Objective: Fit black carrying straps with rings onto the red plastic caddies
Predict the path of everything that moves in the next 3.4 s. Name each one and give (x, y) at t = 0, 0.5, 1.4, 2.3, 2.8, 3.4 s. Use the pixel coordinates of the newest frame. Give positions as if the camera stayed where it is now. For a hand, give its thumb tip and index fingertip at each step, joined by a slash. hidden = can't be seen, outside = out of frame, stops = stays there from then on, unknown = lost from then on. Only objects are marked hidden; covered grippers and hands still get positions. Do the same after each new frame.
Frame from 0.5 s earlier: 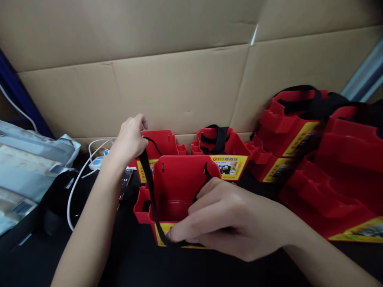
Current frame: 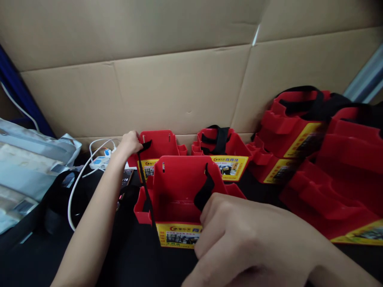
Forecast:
red plastic caddy with yellow label: (186, 202) (186, 202) (191, 214) (188, 219) (192, 223) (194, 233)
black strap with metal rings: (153, 219) (122, 172) (214, 229) (216, 240) (196, 208) (191, 168)
left hand: (140, 146)/(141, 139) (145, 131)/(139, 142) (170, 164)/(164, 166) (172, 160)/(173, 162) (170, 163)/(171, 164) (180, 156)/(178, 149)
right hand: (213, 273)/outside (191, 185)/(177, 174) (193, 153)/(182, 153) (182, 159)/(175, 160) (179, 162)/(170, 157) (195, 136)/(190, 136)

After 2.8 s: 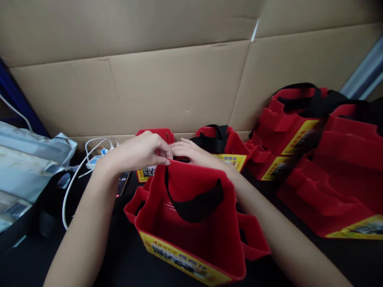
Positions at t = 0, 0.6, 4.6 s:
black strap with metal rings: (194, 207) (189, 166) (177, 168)
left hand: (167, 162)/(168, 163) (177, 154)/(175, 147) (177, 143)/(173, 152)
right hand: (177, 161)/(168, 156) (192, 134)/(188, 134) (182, 165)/(177, 163)

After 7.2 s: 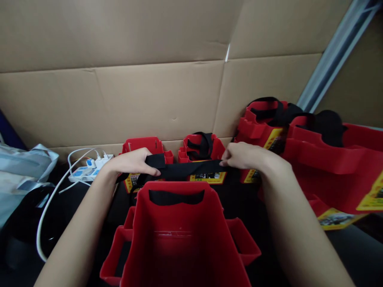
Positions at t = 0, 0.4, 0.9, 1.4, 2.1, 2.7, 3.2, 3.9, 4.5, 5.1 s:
black strap with metal rings: (180, 170) (174, 167) (175, 164) (174, 161) (176, 161) (173, 158) (171, 155) (172, 155) (176, 159) (170, 153)
left hand: (160, 175)/(155, 175) (163, 174)/(158, 174) (171, 165)/(172, 162) (173, 161)/(177, 158) (175, 157)/(176, 158) (172, 149)/(169, 149) (171, 147)/(168, 147) (170, 153)/(169, 151) (173, 158)/(175, 154) (165, 150)/(169, 148)
right hand: (218, 163)/(217, 163) (187, 162)/(190, 166) (178, 165)/(181, 172) (173, 167)/(167, 155) (177, 147)/(172, 145) (177, 143)/(174, 141) (176, 147)/(176, 145) (176, 151)/(180, 149) (178, 155)/(176, 153) (180, 148)/(175, 146)

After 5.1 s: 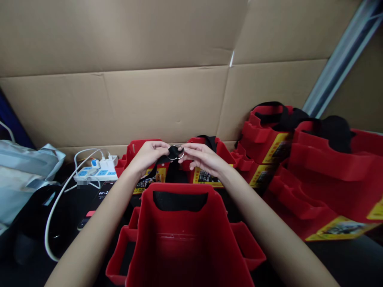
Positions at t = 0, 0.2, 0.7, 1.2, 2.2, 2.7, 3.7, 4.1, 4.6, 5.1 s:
black strap with metal rings: (174, 155) (174, 155) (173, 152) (176, 157) (175, 162) (178, 163) (177, 163) (182, 166) stops
left hand: (169, 152)/(173, 151) (170, 153)/(174, 151) (167, 156)/(170, 150) (167, 161)/(181, 153) (167, 160)/(174, 156) (176, 163)/(178, 155) (169, 154)/(169, 153) (179, 162)/(176, 164) (173, 158)/(177, 157) (175, 158)/(177, 157)
right hand: (184, 151)/(179, 148) (183, 154)/(180, 151) (198, 136)/(199, 134) (207, 130)/(211, 122) (183, 164)/(178, 163) (178, 162)/(182, 158) (181, 162)/(178, 158) (181, 165)/(180, 160) (181, 157)/(178, 152) (183, 155)/(182, 154)

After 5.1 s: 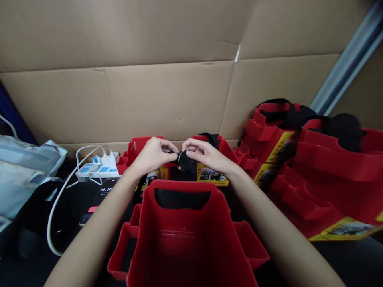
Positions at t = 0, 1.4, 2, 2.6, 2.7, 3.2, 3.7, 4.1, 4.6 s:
black strap with metal rings: (184, 161) (181, 153) (182, 161) (178, 152) (174, 149) (178, 136) (182, 208) (178, 206) (185, 221)
left hand: (177, 156)/(179, 154) (175, 146)/(174, 145) (173, 163)/(178, 157) (151, 150)/(154, 145) (149, 147)/(151, 143) (147, 128)/(149, 125) (164, 182)/(172, 178) (130, 178)/(137, 201) (158, 278)/(163, 256)
right hand: (185, 152)/(184, 151) (188, 149)/(191, 148) (189, 156)/(182, 152) (197, 150)/(194, 153) (199, 148)/(196, 152) (213, 127)/(208, 136) (219, 195)/(210, 200) (216, 170)/(207, 184) outside

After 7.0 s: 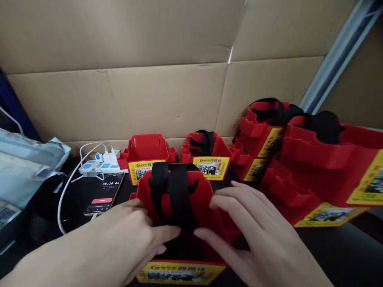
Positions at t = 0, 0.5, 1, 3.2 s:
red plastic caddy with yellow label: (180, 225) (179, 224) (212, 148) (215, 136)
black strap with metal rings: (175, 195) (174, 197) (214, 119) (205, 115)
red plastic caddy with yellow label: (147, 156) (147, 156) (147, 156) (170, 212)
left hand: (162, 240)/(181, 234) (149, 255)/(164, 220) (165, 181)/(174, 159) unknown
right hand: (202, 227)/(207, 209) (182, 263)/(174, 240) (227, 169)/(228, 161) (224, 209)/(219, 208)

